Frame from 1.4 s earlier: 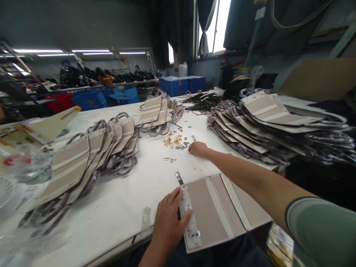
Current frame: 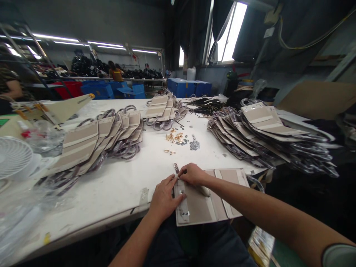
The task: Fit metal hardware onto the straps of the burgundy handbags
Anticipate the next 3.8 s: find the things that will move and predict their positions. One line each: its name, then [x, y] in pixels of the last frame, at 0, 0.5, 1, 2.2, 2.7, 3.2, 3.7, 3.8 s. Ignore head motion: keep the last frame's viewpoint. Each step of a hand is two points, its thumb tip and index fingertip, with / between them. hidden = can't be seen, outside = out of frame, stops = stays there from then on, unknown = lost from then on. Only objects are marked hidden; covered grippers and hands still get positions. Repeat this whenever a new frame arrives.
small hand tool with beige handle: [203, 191] [204, 192] [205, 193] [205, 191] [205, 193] [207, 191] [202, 172] [199, 164]
left hand: [182, 195]/[178, 177] [182, 194]/[178, 178] [182, 195]/[178, 178] [182, 195]/[178, 178] [176, 182]/[172, 170] [184, 175]/[178, 178] stops
right hand: [183, 179]/[178, 178] [182, 177]/[177, 173] [183, 176]/[179, 175] [182, 177]/[180, 177] [182, 178]/[181, 178] [181, 176]/[183, 176] [194, 152]/[195, 157] [197, 148]/[197, 156]

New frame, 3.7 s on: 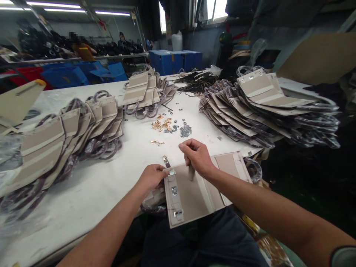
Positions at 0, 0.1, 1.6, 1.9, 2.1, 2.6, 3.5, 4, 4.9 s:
burgundy handbag panel with beige backing: [207, 188] [207, 188] hidden [204, 189] [203, 189] [205, 188] outside outside [184, 232]
small hand tool with beige handle: [191, 170] [187, 162] [154, 168] [160, 165] [161, 168] [162, 170] hidden hidden hidden
right hand: [179, 147]/[182, 152] [182, 143]/[183, 151] [143, 159]/[155, 171] [151, 163]/[164, 170] [158, 152]/[166, 167] [158, 152]/[166, 166] unknown

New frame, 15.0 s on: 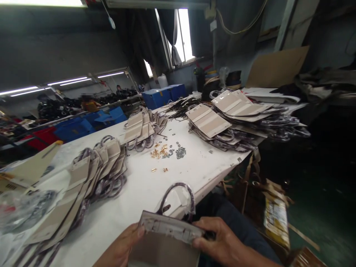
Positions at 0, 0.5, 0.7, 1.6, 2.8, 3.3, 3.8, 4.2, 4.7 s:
burgundy handbag panel with beige backing: [164, 248] outside [139, 266] [138, 261] [147, 233] [144, 233] [142, 233] [134, 266] outside
small silver metal backing plate: hidden hidden hidden hidden hidden hidden [184, 155] [166, 198] [166, 203]
right hand: [195, 242]/[193, 241] [189, 246]/[189, 253] [191, 239]/[192, 243] [174, 205]/[171, 199] [181, 169]/[179, 166] [183, 154]/[183, 153] [184, 153]/[184, 155] [169, 197]/[167, 195] [171, 203]/[169, 204]

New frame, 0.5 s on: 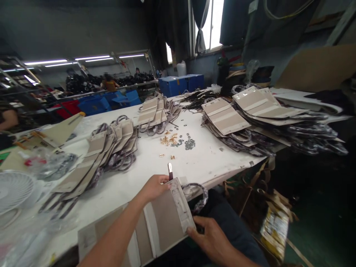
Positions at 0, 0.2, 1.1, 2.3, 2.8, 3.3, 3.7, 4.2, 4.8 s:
burgundy handbag panel with beige backing: [142, 234] [139, 232] [139, 228] [149, 207] [147, 207] [144, 206] [135, 231] [134, 239] [137, 238]
small silver metal backing plate: hidden hidden hidden hidden hidden [193, 146] [170, 181] [170, 186] [172, 188]
left hand: [172, 187]/[174, 183] [172, 185]/[174, 182] [170, 200]/[169, 186] [166, 199]/[169, 186] unknown
right hand: [186, 227]/[185, 233] [189, 222]/[188, 226] [176, 190]/[174, 183] [188, 158]/[187, 155] [192, 145]/[192, 144] [193, 144]/[193, 146] [173, 181]/[171, 179] [175, 187]/[172, 188] [175, 188]/[172, 187]

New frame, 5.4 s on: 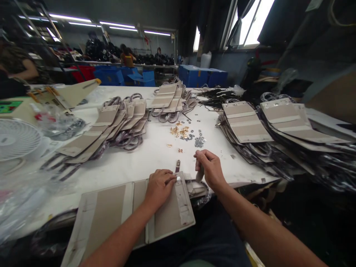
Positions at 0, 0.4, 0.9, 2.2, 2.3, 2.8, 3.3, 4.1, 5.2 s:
small hand tool with beige handle: [200, 172] [185, 168] [175, 173] [166, 181] [168, 177] [182, 176] [185, 181] [188, 187] hidden
left hand: [175, 180]/[177, 179] [175, 180]/[177, 180] [175, 182]/[176, 182] [170, 178]/[169, 179] [170, 178]/[169, 179] [171, 177]/[170, 177] [186, 236]/[183, 201] [176, 225]/[186, 203] [178, 222]/[183, 202]
right hand: [197, 155]/[197, 164] [190, 145]/[195, 158] [170, 156]/[177, 167] [163, 166]/[172, 179] [167, 164]/[175, 177] [173, 181]/[179, 181] [180, 186]/[181, 183] [186, 194]/[183, 184] [199, 147]/[199, 146]

